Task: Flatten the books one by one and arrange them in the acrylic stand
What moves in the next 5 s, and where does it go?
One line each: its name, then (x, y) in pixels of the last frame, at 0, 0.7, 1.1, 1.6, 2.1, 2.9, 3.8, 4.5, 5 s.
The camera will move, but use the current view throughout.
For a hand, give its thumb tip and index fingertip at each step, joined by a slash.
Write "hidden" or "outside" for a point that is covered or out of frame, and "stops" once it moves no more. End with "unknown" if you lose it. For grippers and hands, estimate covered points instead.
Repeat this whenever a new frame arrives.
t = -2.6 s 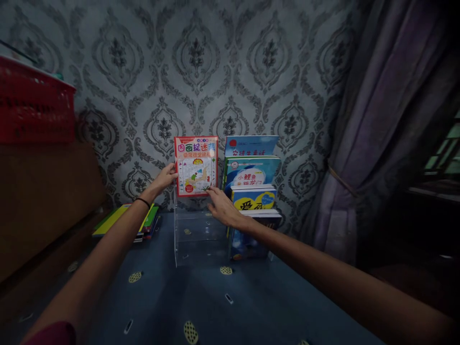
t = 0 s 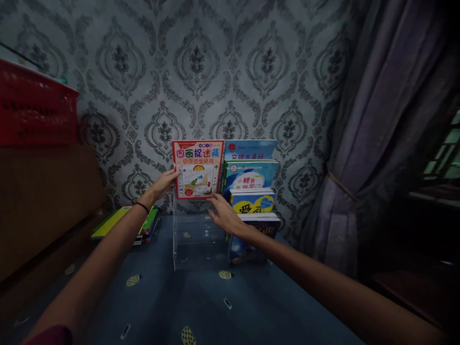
yellow math workbook: (114, 221) (114, 221) (114, 221) (114, 221) (113, 227) (112, 237) (152, 331) (172, 334) (174, 331)
left hand: (183, 172)/(185, 171) (182, 173)/(185, 172) (184, 176)/(186, 172) (172, 178)/(175, 176) unknown
right hand: (210, 210)/(203, 200) (210, 211)/(204, 202) (210, 212)/(204, 203) (202, 228)/(195, 219) (194, 306)/(185, 293) (198, 305)/(188, 301) (198, 309)/(190, 295) (206, 308)/(198, 307) (205, 308)/(198, 307)

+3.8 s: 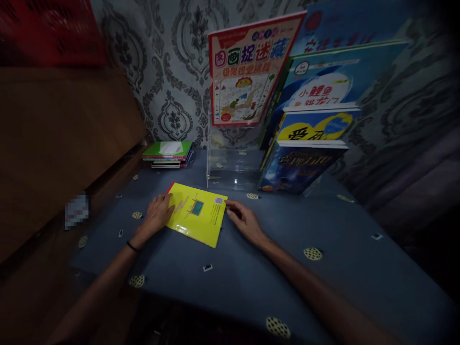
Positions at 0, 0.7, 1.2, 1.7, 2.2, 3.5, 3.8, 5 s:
yellow math workbook: (194, 213) (208, 217) (209, 216) (211, 216) (208, 223) (212, 221) stops
left hand: (172, 206)/(172, 198) (174, 202)/(182, 201) (179, 200)/(187, 197) (181, 199)/(187, 197) (190, 201)/(194, 195) (193, 204)/(204, 196) (194, 205)/(204, 198) (236, 237)/(244, 231)
right hand: (228, 211)/(222, 203) (234, 212)/(228, 211) (234, 212)/(228, 211) (235, 208)/(230, 199) (232, 223)/(230, 215) (233, 215)/(228, 207) (242, 210)/(234, 205) (240, 214)/(235, 202)

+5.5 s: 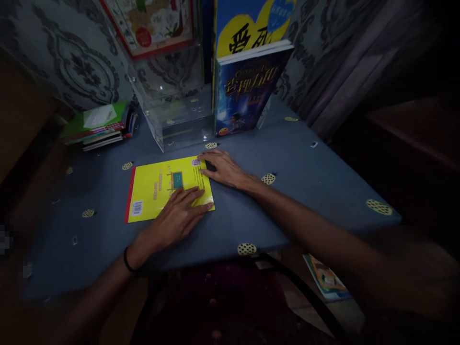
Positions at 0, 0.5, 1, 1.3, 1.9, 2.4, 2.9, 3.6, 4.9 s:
yellow math workbook: (170, 187) (171, 187) (164, 197) (161, 209) (155, 208) (160, 213) (163, 214) (161, 212) (156, 211)
left hand: (202, 213)/(212, 206) (200, 217)/(211, 205) (174, 232)/(181, 230) (141, 226)/(148, 220) (147, 182)/(152, 183) (147, 174)/(155, 171) (148, 173)/(156, 170) (154, 173)/(160, 167) (181, 178)/(183, 170)
right hand: (200, 170)/(195, 158) (198, 176)/(193, 164) (197, 205)/(195, 186) (185, 301)/(165, 269) (148, 298)/(140, 286) (164, 175)/(146, 166) (161, 167)/(146, 160) (174, 166)/(162, 164) (193, 164)/(183, 164)

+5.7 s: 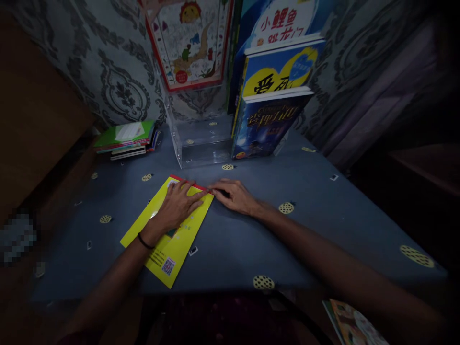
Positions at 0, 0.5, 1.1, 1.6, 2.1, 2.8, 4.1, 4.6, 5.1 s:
yellow math workbook: (170, 226) (172, 225) (172, 230) (167, 235) (169, 224) (185, 174) (194, 205) stops
left hand: (201, 201)/(207, 190) (200, 203)/(204, 191) (155, 203)/(155, 192) (143, 220)/(153, 202) (152, 208)/(155, 199) (149, 181)/(164, 186) (179, 206)/(172, 196) stops
right hand: (213, 190)/(203, 189) (211, 193)/(202, 192) (194, 234)/(184, 218) (202, 249)/(184, 218) (200, 239)/(183, 209) (207, 187)/(199, 180) (206, 187)/(207, 180) stops

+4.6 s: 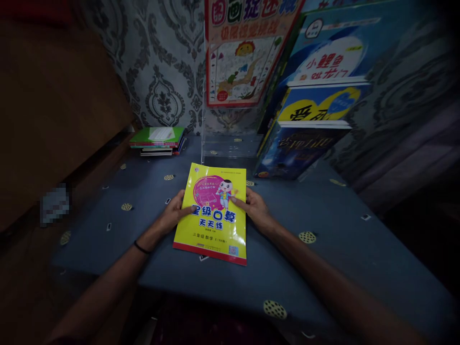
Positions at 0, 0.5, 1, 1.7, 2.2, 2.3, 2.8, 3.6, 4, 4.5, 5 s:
left hand: (201, 207)/(193, 198) (200, 206)/(194, 196) (200, 204)/(196, 194) (198, 205)/(198, 194) (198, 208)/(199, 200) (198, 208)/(199, 200) (197, 210)/(197, 199) (194, 214)/(195, 200) stops
right hand: (229, 197)/(229, 190) (229, 197)/(230, 190) (231, 195)/(231, 189) (233, 194)/(234, 188) (232, 196)/(233, 188) (231, 196)/(233, 187) (231, 209)/(227, 201) (226, 222)/(222, 214) stops

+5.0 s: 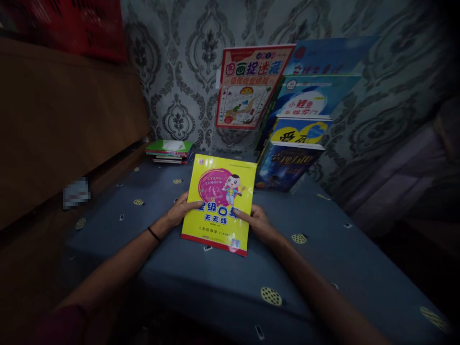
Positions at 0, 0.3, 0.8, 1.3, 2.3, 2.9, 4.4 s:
yellow math workbook: (220, 202) (220, 201) (221, 201) (221, 201) (220, 200) (220, 203) (225, 190)
left hand: (205, 203)/(206, 196) (205, 204)/(206, 196) (205, 204)/(206, 197) (204, 204)/(206, 198) (205, 204)/(207, 199) (207, 202)/(207, 199) (213, 184)/(213, 187)
right hand: (233, 211)/(227, 210) (233, 211)/(227, 209) (232, 211)/(228, 212) (231, 212)/(228, 211) (232, 211)/(227, 210) (234, 209)/(227, 209) (238, 189)/(230, 197)

